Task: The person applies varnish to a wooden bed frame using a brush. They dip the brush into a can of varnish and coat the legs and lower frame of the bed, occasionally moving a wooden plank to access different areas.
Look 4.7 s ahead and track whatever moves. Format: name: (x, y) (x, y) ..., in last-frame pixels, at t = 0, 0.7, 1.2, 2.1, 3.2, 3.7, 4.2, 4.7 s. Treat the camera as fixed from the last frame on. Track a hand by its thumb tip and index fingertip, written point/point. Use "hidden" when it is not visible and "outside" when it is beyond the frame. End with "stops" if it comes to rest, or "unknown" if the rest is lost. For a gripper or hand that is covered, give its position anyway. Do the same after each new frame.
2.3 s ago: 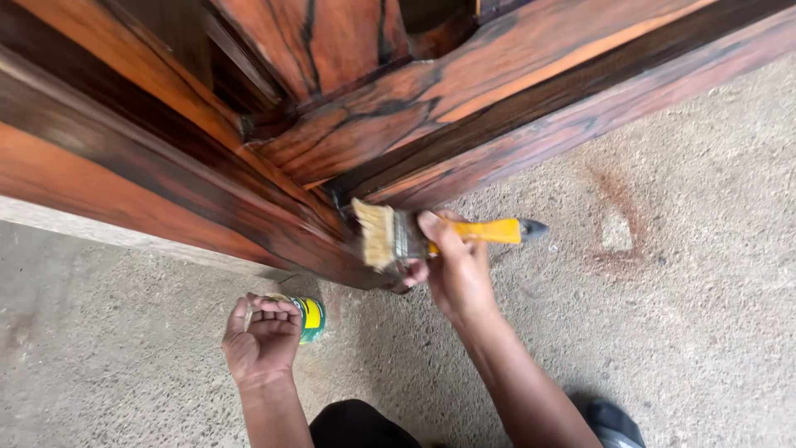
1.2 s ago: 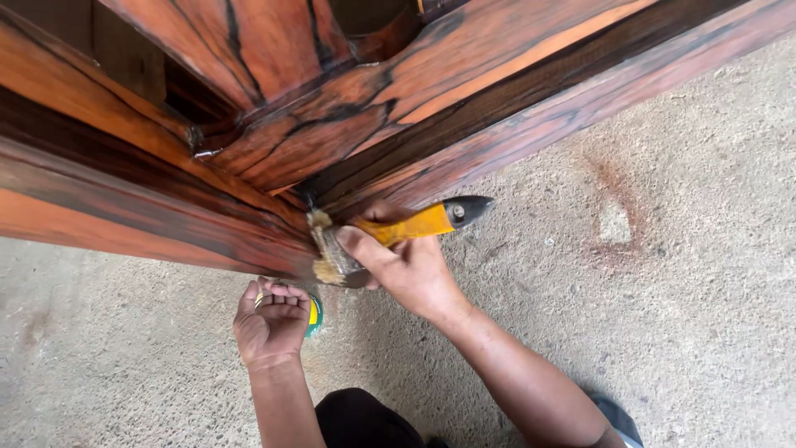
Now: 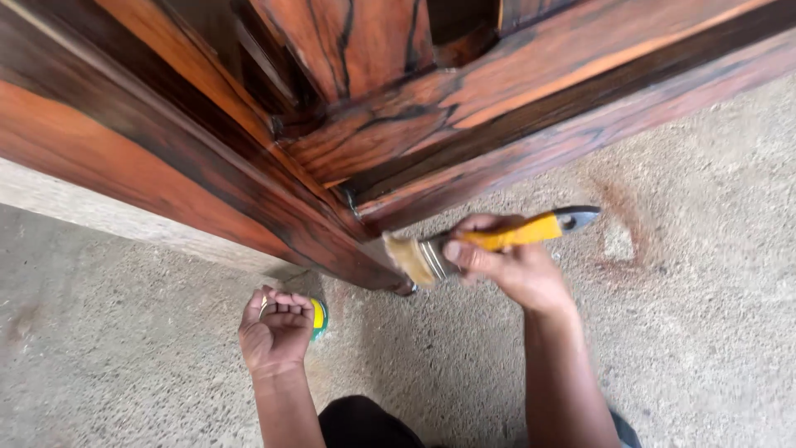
yellow-handled paintbrush: (488, 241) (443, 240) (433, 240) (451, 274) (420, 247) (436, 289) (460, 274) (567, 220)
left hand: (256, 291)/(263, 292) (252, 290)/(262, 291) (250, 289)/(262, 290) (249, 291)/(261, 291) (244, 297)/(259, 297) (241, 300)/(255, 301) (238, 314)/(248, 315) (222, 300)/(196, 297)
right hand: (446, 252)/(447, 246) (415, 236)/(414, 236) (416, 229)/(413, 234) (432, 266)/(430, 265) (407, 241)/(402, 245) (421, 283)/(422, 285) (449, 266)/(440, 267) (523, 188)/(533, 191)

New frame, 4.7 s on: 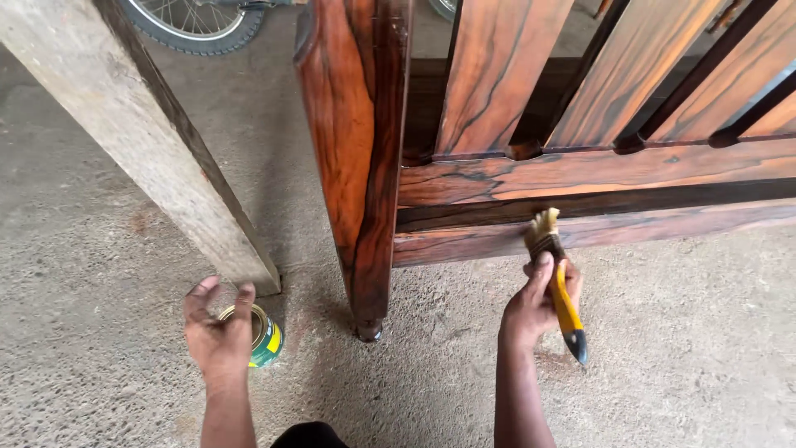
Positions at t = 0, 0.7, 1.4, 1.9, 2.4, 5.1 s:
yellow-handled paintbrush: (558, 284) (487, 243) (471, 307) (449, 338) (505, 279) (560, 306)
green and yellow varnish can: (252, 337) (252, 337) (252, 337) (252, 337) (252, 337) (415, 390)
left hand: (243, 288)/(214, 281) (286, 345)/(229, 316) unknown
right hand: (531, 253)/(536, 257) (465, 221)/(470, 214) (443, 314)/(446, 293) (458, 362)/(467, 312) (492, 263)/(499, 253) (551, 297)/(557, 290)

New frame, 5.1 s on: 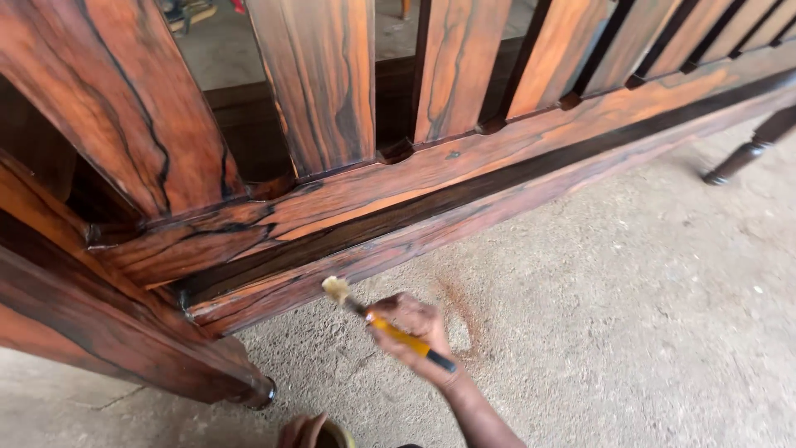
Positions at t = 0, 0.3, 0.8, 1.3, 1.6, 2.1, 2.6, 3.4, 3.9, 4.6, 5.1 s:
yellow-handled paintbrush: (388, 327) (512, 245) (443, 280) (504, 244) (543, 240) (456, 272) (484, 254) (463, 265) (459, 249) (478, 247) (505, 246)
green and yellow varnish can: (326, 437) (355, 405) (354, 402) (356, 399) (355, 402) (334, 406) stops
left hand: (341, 437)/(330, 406) (366, 424)/(346, 362) (374, 421)/(342, 360) (375, 422)/(343, 362) (376, 423)/(338, 361) (358, 425)/(313, 369) (352, 433)/(310, 378) (353, 431)/(311, 378) (357, 431)/(314, 377) stops
right hand: (378, 320)/(382, 311) (497, 237)/(503, 234) (435, 260)/(449, 262) (489, 238)/(494, 236) (528, 224)/(538, 228) (441, 263)/(441, 263) (482, 233)/(485, 240) (458, 247)/(460, 252) (442, 238)/(442, 240) (462, 231)/(466, 237) (485, 222)/(495, 229)

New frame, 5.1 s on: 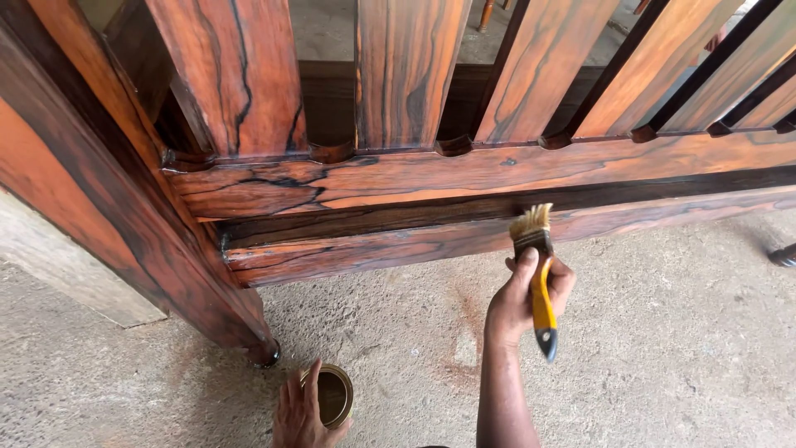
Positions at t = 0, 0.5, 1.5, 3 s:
yellow-handled paintbrush: (539, 280) (403, 278) (358, 278) (320, 301)
green and yellow varnish can: (325, 395) (322, 398) (283, 400) (266, 407)
left hand: (348, 420)/(317, 355) (346, 423)/(313, 356) (309, 416)/(265, 361) (167, 446)/(153, 402)
right hand: (524, 251)/(532, 261) (383, 268)/(395, 268) (327, 279)/(342, 273) (308, 284)/(317, 282)

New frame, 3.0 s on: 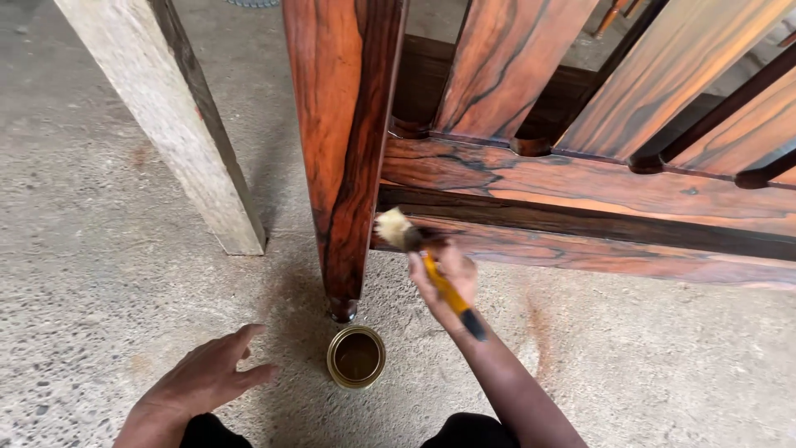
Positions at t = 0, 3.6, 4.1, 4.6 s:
yellow-handled paintbrush: (432, 270) (763, 280) (701, 280) (571, 297)
right hand: (422, 252)/(432, 252) (766, 261)/(754, 266) (705, 260)/(695, 263) (557, 281)/(556, 285)

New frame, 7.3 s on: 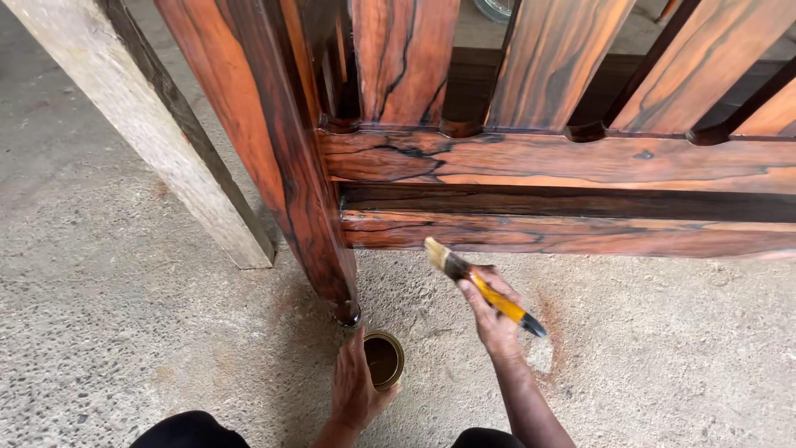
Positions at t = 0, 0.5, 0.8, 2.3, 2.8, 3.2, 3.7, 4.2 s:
yellow-handled paintbrush: (483, 287) (453, 298) (512, 289) (477, 296) (424, 297) (410, 291) (449, 295) (412, 280)
left hand: (399, 387)/(360, 323) (402, 382)/(361, 319) (321, 403)/(311, 336) (275, 378)/(261, 344) (273, 375)/(260, 340) stops
right hand: (464, 284)/(469, 279) (439, 294)/(443, 281) (490, 280)/(494, 271) (464, 274)/(482, 269) (405, 289)/(416, 282) (396, 281)/(407, 272) (433, 281)/(445, 274) (394, 273)/(405, 269)

